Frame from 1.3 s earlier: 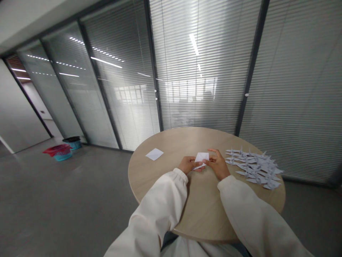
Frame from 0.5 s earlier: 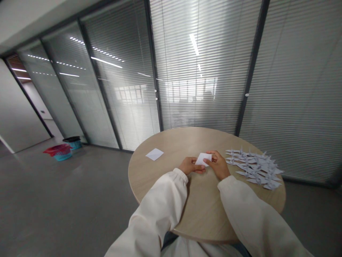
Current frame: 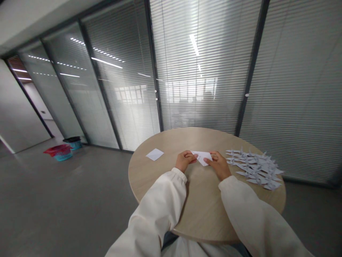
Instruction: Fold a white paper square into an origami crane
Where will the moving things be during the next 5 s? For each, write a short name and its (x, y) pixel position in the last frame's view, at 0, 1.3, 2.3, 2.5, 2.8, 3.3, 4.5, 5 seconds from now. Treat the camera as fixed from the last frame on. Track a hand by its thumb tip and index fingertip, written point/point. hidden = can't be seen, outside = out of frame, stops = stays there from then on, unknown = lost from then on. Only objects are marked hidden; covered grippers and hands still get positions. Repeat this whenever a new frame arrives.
left hand: (198, 157)/(196, 156) (194, 151)/(194, 155) (197, 153)/(196, 159) (197, 154)/(195, 161) (198, 155)/(196, 163) (199, 156)/(197, 164) (199, 157)/(197, 165) (202, 160)/(199, 159)
right hand: (205, 159)/(208, 153) (202, 164)/(202, 161) (201, 164)/(201, 161) (200, 165)/(200, 162) (201, 163)/(201, 161) (201, 164)/(200, 161) (204, 160)/(202, 156) (209, 155)/(206, 156)

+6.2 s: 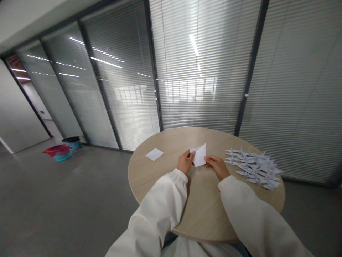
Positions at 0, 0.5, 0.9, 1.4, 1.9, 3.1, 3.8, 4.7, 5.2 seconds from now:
partly folded white origami paper: (199, 156) (202, 163) (200, 159) (198, 160) (198, 162) (196, 162) (198, 163) (198, 166) (197, 167)
left hand: (195, 153)/(195, 157) (200, 159)/(199, 162) (196, 154)/(193, 161) (195, 153)/(196, 157) (195, 153)/(196, 158) (194, 152)/(195, 157) (198, 156)/(198, 159) stops
right hand: (206, 158)/(204, 161) (203, 159)/(205, 158) (205, 161)/(203, 158) (204, 160)/(203, 156) (206, 158)/(202, 154) (204, 164)/(196, 158) (202, 160)/(200, 162) (201, 163)/(199, 164) (201, 164)/(198, 166)

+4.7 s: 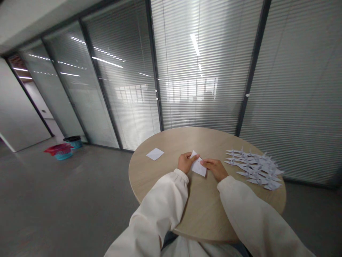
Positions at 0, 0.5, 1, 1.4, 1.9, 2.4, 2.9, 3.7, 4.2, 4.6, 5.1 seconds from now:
partly folded white origami paper: (199, 166) (198, 167) (197, 168) (197, 169) (198, 169) (200, 171) (199, 167) (202, 165) (205, 166) (198, 160) (198, 156)
right hand: (202, 163)/(199, 164) (201, 164)/(199, 165) (201, 165)/(198, 167) (200, 165)/(198, 167) (201, 164)/(200, 167) (201, 164)/(200, 166) (202, 163)/(201, 165) (208, 157)/(206, 159) (209, 156)/(207, 157) (206, 161)/(202, 153) (202, 162)/(201, 161)

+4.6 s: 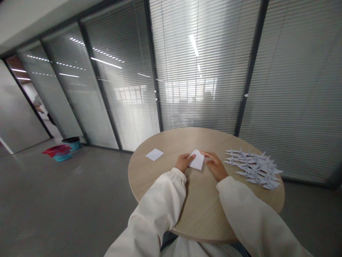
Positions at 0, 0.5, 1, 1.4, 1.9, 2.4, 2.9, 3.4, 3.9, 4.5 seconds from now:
partly folded white origami paper: (197, 160) (197, 156) (200, 158) (200, 158) (200, 157) (200, 159) (203, 163) (205, 159) stops
left hand: (197, 156)/(197, 159) (197, 156)/(197, 158) (200, 161)/(200, 158) (202, 164)/(202, 158) (204, 164)/(203, 161) (203, 165)/(201, 162) (205, 168)/(201, 163) (201, 159)/(199, 155) (198, 156)/(198, 153) (195, 153)/(196, 153)
right hand: (205, 161)/(201, 153) (201, 162)/(200, 161) (203, 160)/(203, 161) (203, 161)/(204, 161) (203, 161)/(206, 160) (203, 161)/(207, 158) (201, 162)/(201, 162) (205, 158)/(205, 157) stops

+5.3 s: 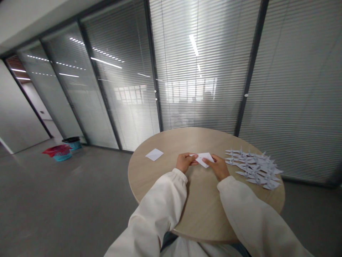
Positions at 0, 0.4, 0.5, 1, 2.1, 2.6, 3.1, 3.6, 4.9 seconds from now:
left hand: (199, 156)/(198, 156) (198, 156)/(197, 156) (198, 156)/(196, 157) (197, 154)/(195, 157) (200, 158)/(199, 162) (201, 159)/(200, 165) (199, 158)/(197, 163) stops
right hand: (204, 159)/(204, 156) (202, 161)/(203, 159) (202, 162)/(202, 159) (201, 164)/(202, 162) (201, 166)/(201, 166) (201, 165)/(201, 166) (201, 165)/(200, 166) (201, 164)/(200, 165) (206, 157)/(204, 160)

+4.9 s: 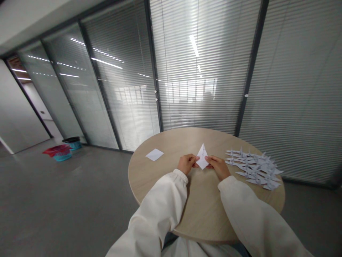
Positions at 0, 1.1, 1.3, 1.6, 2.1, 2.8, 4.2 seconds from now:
partly folded white origami paper: (203, 158) (203, 156) (202, 156) (198, 157) (202, 163) (203, 164) (200, 166)
left hand: (200, 157)/(198, 162) (199, 158)/(199, 151) (196, 154)/(199, 154) (195, 154)/(194, 157) (199, 159)/(198, 161) (200, 160)/(199, 160) (198, 157)/(196, 159)

